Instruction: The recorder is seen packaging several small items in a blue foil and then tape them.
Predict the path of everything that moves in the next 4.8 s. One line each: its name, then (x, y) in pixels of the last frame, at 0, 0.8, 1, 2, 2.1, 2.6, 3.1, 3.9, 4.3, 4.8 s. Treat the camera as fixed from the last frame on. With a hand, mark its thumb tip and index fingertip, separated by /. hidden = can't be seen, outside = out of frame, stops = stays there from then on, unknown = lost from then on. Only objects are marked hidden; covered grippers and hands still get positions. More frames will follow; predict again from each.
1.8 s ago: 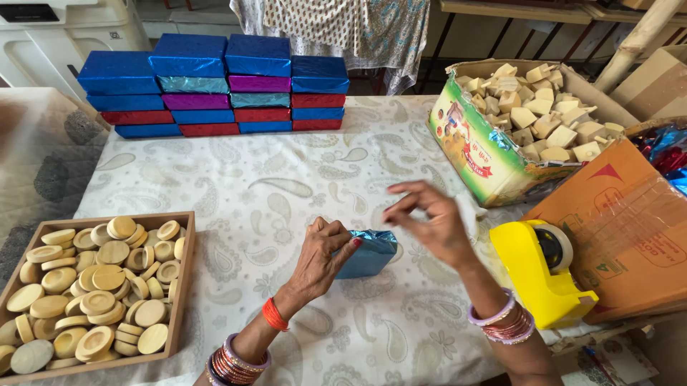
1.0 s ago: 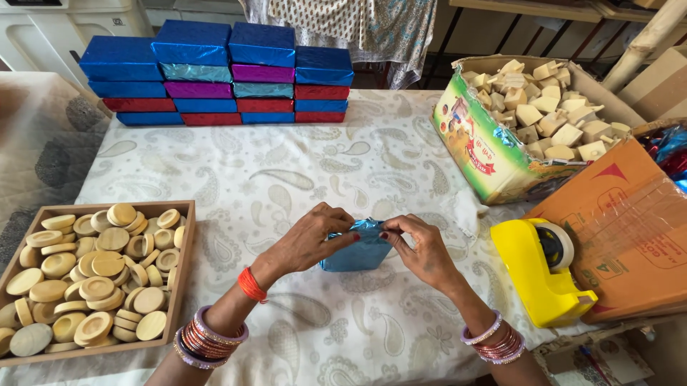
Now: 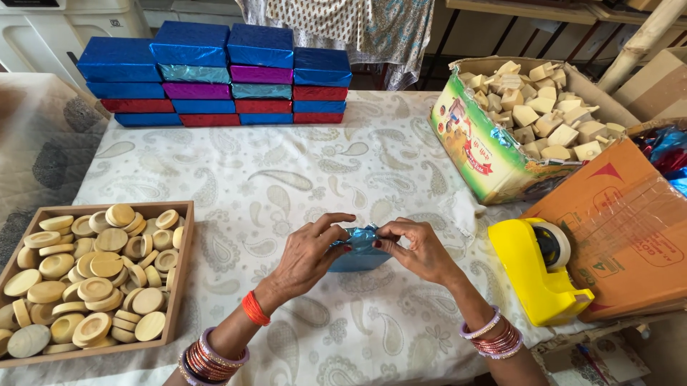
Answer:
box wrapped in light blue foil: (357, 249) (358, 251) (359, 252) (360, 250) (361, 251) (360, 253) (351, 266) stops
left hand: (348, 249)/(345, 242) (353, 258)/(355, 250) (352, 256)/(353, 246) (356, 244)/(349, 232) (354, 247)/(346, 222) (355, 253)/(349, 234) (358, 293)/(360, 281) (351, 306)/(352, 294) (354, 315)/(342, 275) (350, 305)/(337, 279)
right hand: (377, 246)/(375, 239) (382, 257)/(374, 248) (382, 254)/(375, 245) (369, 234)/(370, 232) (367, 236)/(368, 236) (366, 242)/(370, 238) (374, 288)/(375, 281) (365, 311)/(366, 303) (360, 315)/(363, 296) (450, 277)/(445, 265)

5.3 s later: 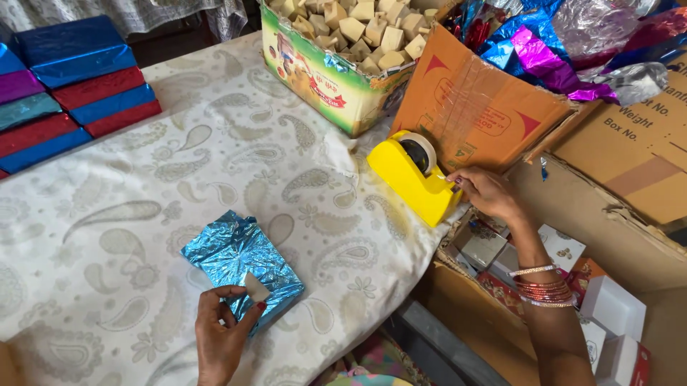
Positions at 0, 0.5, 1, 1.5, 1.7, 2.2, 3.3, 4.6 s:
piece of clear tape: (443, 178) (445, 171) (457, 185) (456, 190) (459, 198) (332, 294) (270, 295) hidden
right hand: (460, 179)/(452, 172) (451, 171)/(449, 166) (467, 196)/(470, 173) (457, 196)/(466, 183) (467, 203)/(473, 187) (336, 302)/(340, 298) (276, 299)/(272, 294) (270, 304)/(277, 239)

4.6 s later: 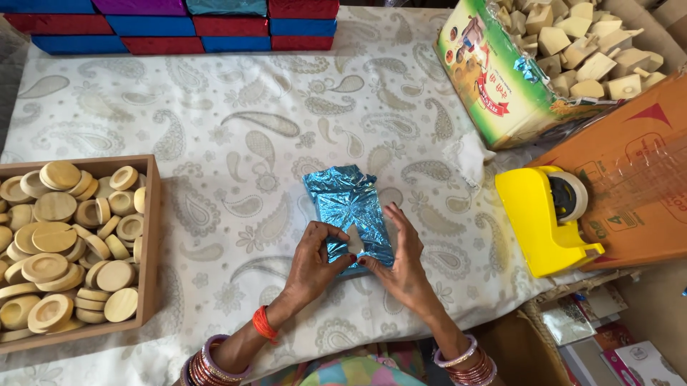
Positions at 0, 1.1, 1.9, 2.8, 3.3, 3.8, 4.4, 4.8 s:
box wrapped in light blue foil: (349, 220) (347, 190) (386, 186) (352, 167) (329, 184) (348, 179) (341, 186) (348, 185)
left hand: (352, 260)/(343, 240) (331, 229)/(308, 188) (352, 220)/(370, 205) (342, 193)/(314, 154) (341, 200)/(313, 161) (331, 200)/(308, 159) (333, 203)/(310, 166) (331, 207)/(309, 172)
right hand: (360, 263)/(393, 209) (383, 182)/(378, 152) (392, 247)/(410, 182) (380, 181)/(393, 110) (320, 166)/(328, 160) (429, 146)/(424, 145) (363, 187)/(349, 164) (355, 147)/(349, 139)

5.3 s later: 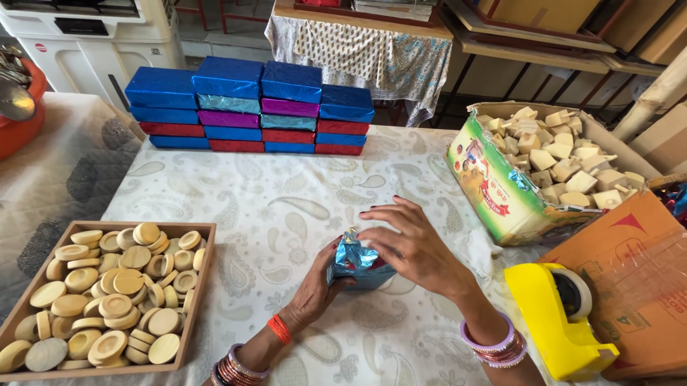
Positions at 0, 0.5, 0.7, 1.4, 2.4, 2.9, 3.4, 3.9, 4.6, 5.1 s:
left hand: (353, 281)/(337, 248) (352, 281)/(336, 253) (351, 282)/(333, 253) (355, 280)/(352, 254) (353, 276)/(352, 250) (351, 264)/(350, 253) (357, 276)/(352, 260) (358, 279)/(354, 258) (353, 273)/(343, 249) (355, 274)/(358, 255)
right hand: (372, 248)/(362, 232) (383, 270)/(329, 245) (376, 260)/(328, 242) (404, 222)/(400, 205) (376, 269)/(373, 253) (388, 260)/(381, 253) (407, 248)/(378, 248) (382, 257)/(376, 246) (377, 259)/(366, 253) (366, 236)/(346, 216)

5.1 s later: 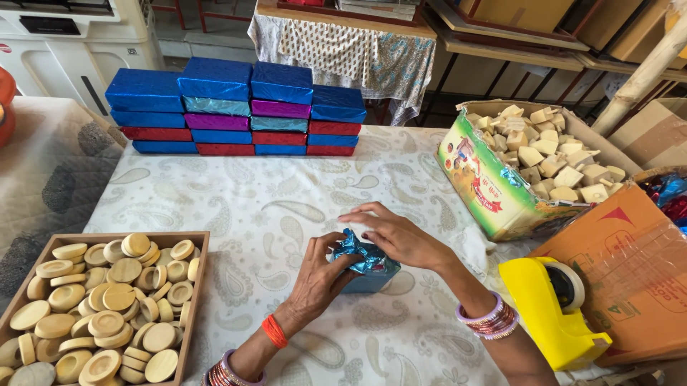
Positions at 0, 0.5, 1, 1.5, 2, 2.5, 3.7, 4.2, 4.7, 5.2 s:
box wrapped in light blue foil: (366, 266) (365, 267) (365, 268) (365, 267) (368, 267) (363, 272) (374, 283) (372, 279) stops
left hand: (356, 276)/(359, 256) (358, 275)/(357, 257) (353, 273)/(359, 255) (356, 271)/(351, 250) (356, 276)/(358, 254) (353, 283)/(354, 254) (363, 307)/(370, 290) (359, 299)/(367, 285) (361, 307)/(369, 287) (364, 301)/(373, 288)
right hand: (367, 236)/(346, 217) (367, 238)/(365, 235) (375, 253)/(363, 243) (386, 253)/(368, 247) (391, 289)/(381, 247) (380, 277)/(381, 257) (384, 293)/(383, 270) (385, 290)/(396, 273) (388, 291)/(384, 283) (386, 292)/(382, 271)

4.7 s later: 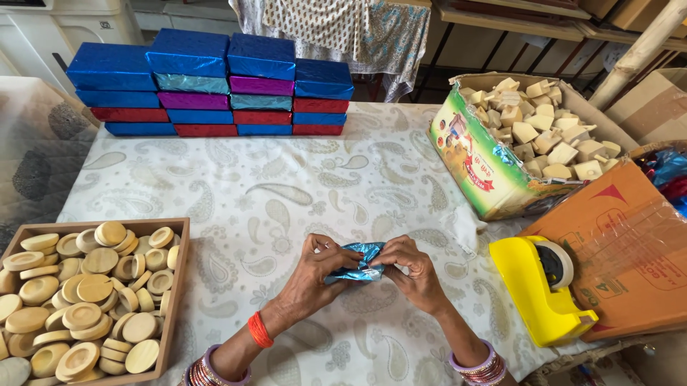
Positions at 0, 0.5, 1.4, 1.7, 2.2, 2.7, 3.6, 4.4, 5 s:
left hand: (352, 289)/(358, 269) (354, 283)/(363, 270) (358, 281)/(361, 270) (354, 286)/(349, 247) (344, 267)/(347, 253) (347, 275)/(345, 260) (346, 279)/(345, 237) (351, 273)/(350, 248) (355, 273)/(351, 262)
right hand: (379, 272)/(374, 264) (377, 273)/(372, 252) (376, 270)/(374, 262) (374, 261)/(371, 255) (372, 257)/(370, 251) (368, 273)/(367, 258) (367, 264)/(367, 255) stops

